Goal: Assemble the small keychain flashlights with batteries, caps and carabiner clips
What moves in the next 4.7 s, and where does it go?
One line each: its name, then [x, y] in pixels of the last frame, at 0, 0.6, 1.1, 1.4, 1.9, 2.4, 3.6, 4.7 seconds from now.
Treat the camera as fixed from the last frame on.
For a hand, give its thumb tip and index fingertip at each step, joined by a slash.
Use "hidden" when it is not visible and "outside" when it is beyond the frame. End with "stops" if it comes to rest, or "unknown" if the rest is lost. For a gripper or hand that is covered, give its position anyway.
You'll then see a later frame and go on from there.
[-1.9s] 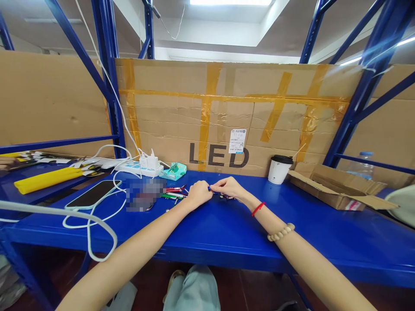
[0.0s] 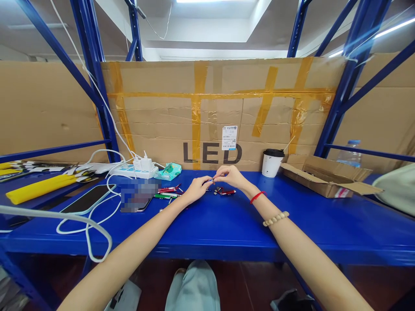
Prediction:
blue keychain flashlight body: [210, 181] [210, 183] [210, 180] [200, 174] [199, 180] [201, 177] hidden [206, 177]
flashlight cap with carabiner clip: hidden hidden hidden [205, 191] [205, 191] [207, 181] [207, 178] [209, 174]
left hand: [212, 181]/[215, 184] [212, 186]/[215, 187] [214, 181]/[216, 183] [202, 174]/[203, 178] [203, 182]/[200, 183] [204, 178]/[203, 181] unknown
right hand: [213, 180]/[213, 179] [212, 184]/[212, 185] [212, 179]/[212, 181] [210, 185]/[210, 183] [208, 192]/[208, 193] [205, 187]/[206, 180] [208, 180]/[210, 186] [209, 174]/[209, 179]

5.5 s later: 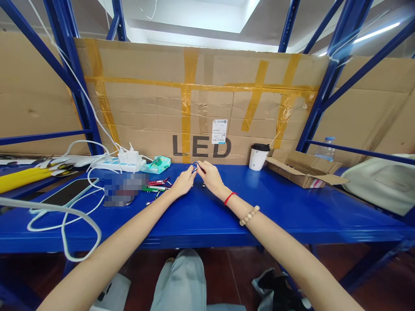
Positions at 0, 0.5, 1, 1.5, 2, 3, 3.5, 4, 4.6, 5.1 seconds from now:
flashlight cap with carabiner clip: [197, 164] [196, 165] [194, 168] [197, 166] [198, 164] [197, 163] [197, 163] [198, 164] [195, 184] [195, 184]
left hand: [197, 171]/[198, 170] [196, 171]/[196, 173] [189, 166]/[191, 169] [196, 167]/[194, 170] [201, 166]/[197, 170] [199, 166]/[198, 167] [201, 168]/[199, 167] [201, 170]/[199, 171] [198, 166]/[196, 167] [198, 168]/[198, 170]

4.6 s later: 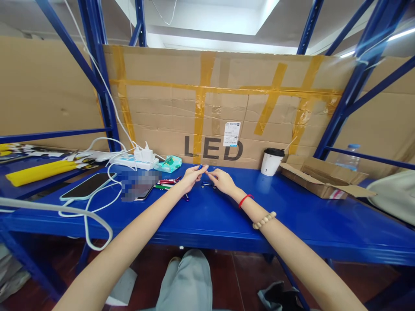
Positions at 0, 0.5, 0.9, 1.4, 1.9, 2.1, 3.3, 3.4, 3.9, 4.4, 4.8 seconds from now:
blue keychain flashlight body: [200, 168] [204, 171] [206, 171] [206, 175] [209, 175] [208, 175] [205, 172] [205, 176] [207, 175] [207, 174] [203, 170]
left hand: [210, 167]/[208, 168] [210, 169]/[210, 171] [213, 173]/[213, 177] [212, 176]/[211, 181] [212, 177]/[215, 178] [210, 176]/[214, 175] [209, 174]/[212, 173] [210, 177]/[213, 177] [208, 177]/[213, 174] [211, 175]/[214, 173] [206, 169]/[207, 169]
right hand: [208, 174]/[206, 177] [210, 167]/[209, 167] [210, 167]/[209, 167] [210, 173]/[209, 173] [212, 175]/[212, 176] [210, 173]/[211, 176] [209, 172]/[210, 171] [209, 174]/[211, 174] [208, 171]/[210, 178] [208, 170]/[209, 174] [208, 170]/[208, 171]

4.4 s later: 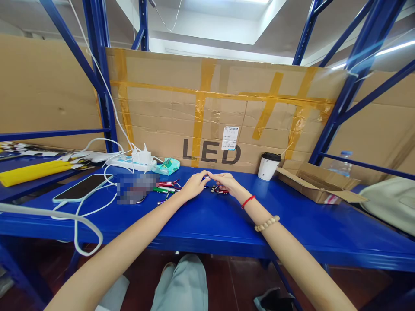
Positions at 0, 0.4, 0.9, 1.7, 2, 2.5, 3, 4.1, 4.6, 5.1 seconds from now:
right hand: [207, 173]/[208, 177] [206, 173]/[206, 174] [210, 180]/[211, 180] [208, 177]/[210, 181] [210, 176]/[211, 180] [212, 179]/[217, 187] [213, 175]/[218, 181] [213, 176]/[213, 176] [212, 179]/[214, 181] [212, 173]/[213, 181]

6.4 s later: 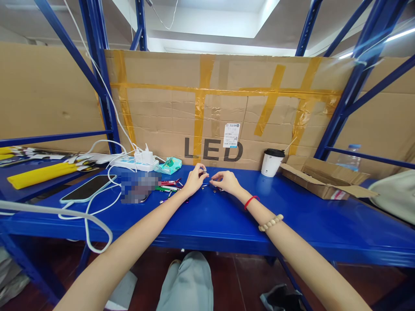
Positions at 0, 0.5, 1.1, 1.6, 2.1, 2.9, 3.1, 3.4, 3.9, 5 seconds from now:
blue keychain flashlight body: [203, 171] [205, 176] [210, 177] [210, 176] [211, 178] [211, 176] [212, 180] [214, 182] [212, 175] [204, 178]
left hand: [208, 174]/[207, 170] [209, 175]/[211, 177] [213, 179]/[213, 179] [213, 178]/[215, 179] [212, 180]/[216, 178] [213, 177]/[216, 179] [214, 182]/[217, 183] [214, 183]/[218, 184] [212, 177]/[215, 177] [207, 181]/[205, 179]
right hand: [210, 182]/[212, 181] [214, 173]/[213, 171] [215, 169]/[214, 173] [212, 174]/[213, 175] [211, 174]/[217, 182] [214, 176]/[215, 174] [215, 179]/[217, 179] [214, 181]/[217, 183] [214, 173]/[213, 176] [207, 184]/[207, 188]

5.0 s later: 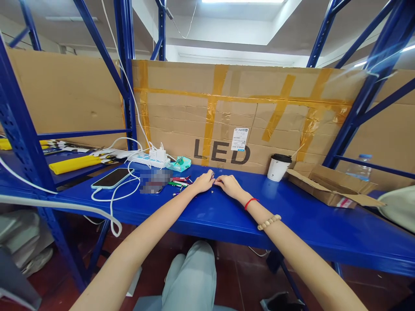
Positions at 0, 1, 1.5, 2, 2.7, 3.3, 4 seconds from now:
flashlight cap with carabiner clip: [215, 181] [215, 180] [223, 170] [219, 170] [212, 182] hidden hidden
left hand: [215, 179]/[213, 178] [215, 175]/[213, 177] [217, 172]/[215, 176] [215, 172]/[216, 175] [208, 178]/[210, 179] [189, 165]/[190, 167] [198, 179]/[194, 175]
right hand: [214, 182]/[215, 186] [214, 182]/[216, 187] [223, 171]/[222, 177] [219, 173]/[219, 177] [216, 181]/[213, 175] [217, 182]/[213, 178] [229, 175]/[226, 173]

